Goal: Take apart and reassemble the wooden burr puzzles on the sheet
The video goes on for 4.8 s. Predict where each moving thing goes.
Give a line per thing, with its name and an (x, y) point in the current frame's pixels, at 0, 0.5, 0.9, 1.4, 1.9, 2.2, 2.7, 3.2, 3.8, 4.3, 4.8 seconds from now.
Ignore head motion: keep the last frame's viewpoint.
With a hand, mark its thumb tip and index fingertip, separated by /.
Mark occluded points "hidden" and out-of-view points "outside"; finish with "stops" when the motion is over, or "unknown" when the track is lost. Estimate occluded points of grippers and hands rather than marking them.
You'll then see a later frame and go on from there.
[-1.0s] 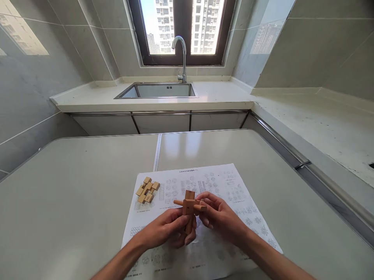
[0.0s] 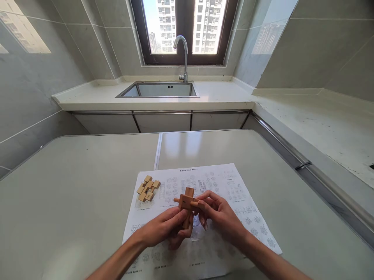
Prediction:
dark wooden cross puzzle: (188, 203) (189, 204) (191, 206) (193, 210) (191, 206) (192, 203) (195, 208) (192, 204) (193, 210) (197, 195) (227, 168)
left hand: (190, 210)/(190, 230) (190, 215)/(184, 230) (190, 219)/(185, 234) (193, 225)/(187, 240) (192, 218)/(184, 233) (189, 213)/(189, 226) (192, 218)/(192, 232) (191, 217)/(189, 230) (194, 224)/(188, 244) (184, 205)/(187, 225) (188, 211)/(185, 221)
right hand: (198, 201)/(197, 205) (199, 208)/(200, 210) (200, 212)/(202, 212) (203, 217)/(200, 218) (198, 212)/(195, 218) (199, 211)/(191, 211) (199, 216)/(190, 222) (198, 210)/(196, 216) (196, 216)/(192, 224) (202, 202)/(198, 210) (226, 173)/(224, 176)

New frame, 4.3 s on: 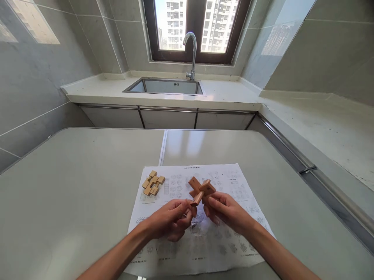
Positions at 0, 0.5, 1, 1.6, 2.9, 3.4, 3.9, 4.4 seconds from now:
dark wooden cross puzzle: (201, 191) (231, 167) (234, 169) stops
light notched wooden puzzle piece: (150, 179) (150, 179) (150, 179) hidden hidden hidden (183, 196) (181, 193)
light notched wooden puzzle piece: (151, 185) (151, 185) (151, 185) (148, 181) (192, 191) (190, 194) (189, 198) (189, 198)
light notched wooden puzzle piece: (158, 185) (158, 185) (158, 185) (153, 184) (195, 191) (197, 201) stops
left hand: (190, 199)/(192, 218) (194, 205)/(190, 214) (195, 212)/(190, 219) (161, 186)/(156, 176) (204, 195)/(198, 187) (204, 208)/(202, 191) (186, 221)/(191, 184) (189, 215)/(188, 184)
right hand: (208, 198)/(202, 205) (232, 171)/(229, 174) (235, 170)/(231, 173) (221, 185)/(220, 186) (216, 189)/(214, 189) (214, 187)/(212, 190) (201, 198)/(203, 198) (191, 219)/(193, 204)

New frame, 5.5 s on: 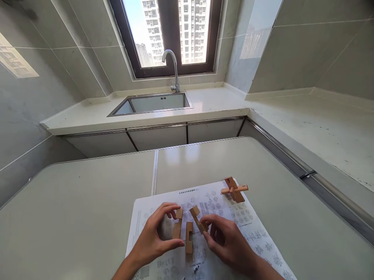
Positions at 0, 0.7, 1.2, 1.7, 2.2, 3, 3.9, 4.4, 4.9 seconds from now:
light notched wooden puzzle piece: (178, 223) (176, 226) (176, 228) (176, 228) (176, 228) (176, 228) (176, 228) (176, 228) (180, 243)
light notched wooden puzzle piece: (189, 238) (189, 238) (189, 237) (180, 251) (180, 256) (184, 263) (181, 259) (163, 235) (169, 236)
light notched wooden puzzle piece: (198, 220) (200, 218) (201, 222) (192, 238) (175, 254) (184, 250) (182, 247) (162, 229) (167, 230)
left hand: (186, 244)/(182, 210) (181, 245)/(181, 211) (188, 256)/(192, 221) (182, 276)/(178, 234) outside/(179, 237) outside/(184, 246) outside/(180, 244) (167, 250)/(164, 220) (174, 253)/(168, 223)
right hand: (203, 236)/(199, 227) (207, 232)/(201, 223) (207, 232)/(202, 227) (206, 250)/(196, 246) (194, 253)/(180, 254) (196, 254)/(192, 247) (193, 251)/(191, 239) (194, 254)/(178, 242) (190, 261)/(180, 248)

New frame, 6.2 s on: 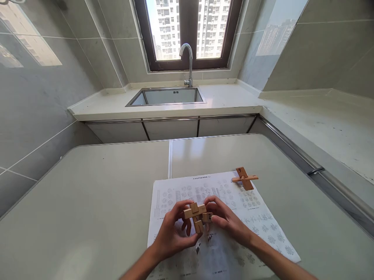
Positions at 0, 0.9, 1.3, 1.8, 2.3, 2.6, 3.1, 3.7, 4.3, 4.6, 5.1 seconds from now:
light notched wooden puzzle piece: (205, 217) (205, 219) (205, 220) (205, 224) (202, 218) (202, 218) (203, 225) (202, 221) (226, 183) (227, 182) (228, 181)
light notched wooden puzzle piece: (197, 218) (198, 220) (199, 220) (202, 225) (200, 221) (199, 221) (202, 226) (202, 223) (225, 180) stops
light notched wooden puzzle piece: (195, 212) (196, 213) (197, 213) (201, 218) (198, 214) (198, 217) (198, 224) (199, 221) (225, 179) stops
left hand: (199, 234)/(196, 207) (200, 236)/(198, 209) (200, 236)/(198, 209) (201, 239)/(203, 212) (200, 236)/(199, 209) (200, 237)/(198, 210) (200, 240)/(202, 211) (202, 242)/(200, 207) (203, 227)/(198, 210) (202, 226)/(198, 212) (202, 224)/(198, 213)
right hand: (210, 218)/(205, 209) (210, 218)/(205, 209) (210, 221)/(205, 210) (209, 227)/(205, 212) (208, 220)/(203, 215) (206, 217)/(206, 223) (207, 219)/(215, 236) (207, 215)/(213, 236) (226, 181)/(225, 190) (228, 179)/(227, 187) (229, 179)/(227, 187)

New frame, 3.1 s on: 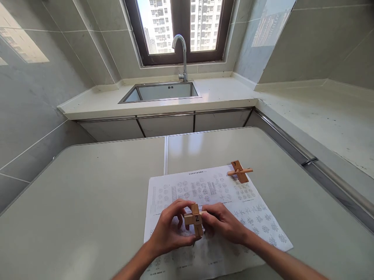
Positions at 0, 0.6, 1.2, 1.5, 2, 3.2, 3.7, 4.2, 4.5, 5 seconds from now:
light notched wooden puzzle piece: (197, 219) (197, 216) (220, 177) stops
light notched wooden puzzle piece: (197, 221) (197, 217) (220, 175) stops
light notched wooden puzzle piece: (193, 219) (194, 216) (220, 173) stops
left hand: (194, 235)/(196, 206) (196, 236)/(194, 202) (197, 222)/(193, 205) (196, 220)/(193, 207) (196, 219)/(193, 208) (195, 217)/(195, 213) (195, 218)/(194, 214) (195, 219)/(194, 216) (194, 221)/(194, 217) (187, 212)/(187, 209)
right hand: (201, 213)/(210, 230) (200, 209)/(208, 229) (220, 176)/(219, 184) (223, 173)/(222, 181) (223, 173)/(221, 181) (200, 212)/(201, 216) stops

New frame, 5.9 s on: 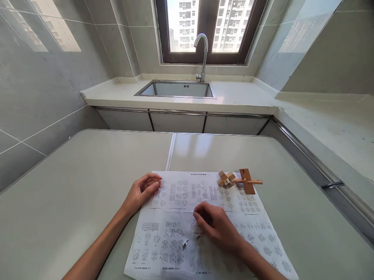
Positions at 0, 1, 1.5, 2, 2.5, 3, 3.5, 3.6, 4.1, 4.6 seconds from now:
dark wooden cross puzzle: (247, 181) (247, 181) (247, 181) (247, 181) (247, 181) (247, 181) (247, 181) (247, 181) (248, 179) (222, 204)
left hand: (159, 183)/(161, 182) (152, 179)/(153, 180) (150, 180)/(153, 181) (140, 190)/(142, 190) (139, 192)/(140, 196) (139, 192)/(139, 196) (136, 191)/(119, 199) (136, 191)/(119, 198) (136, 190)/(121, 198) (142, 195)/(127, 203)

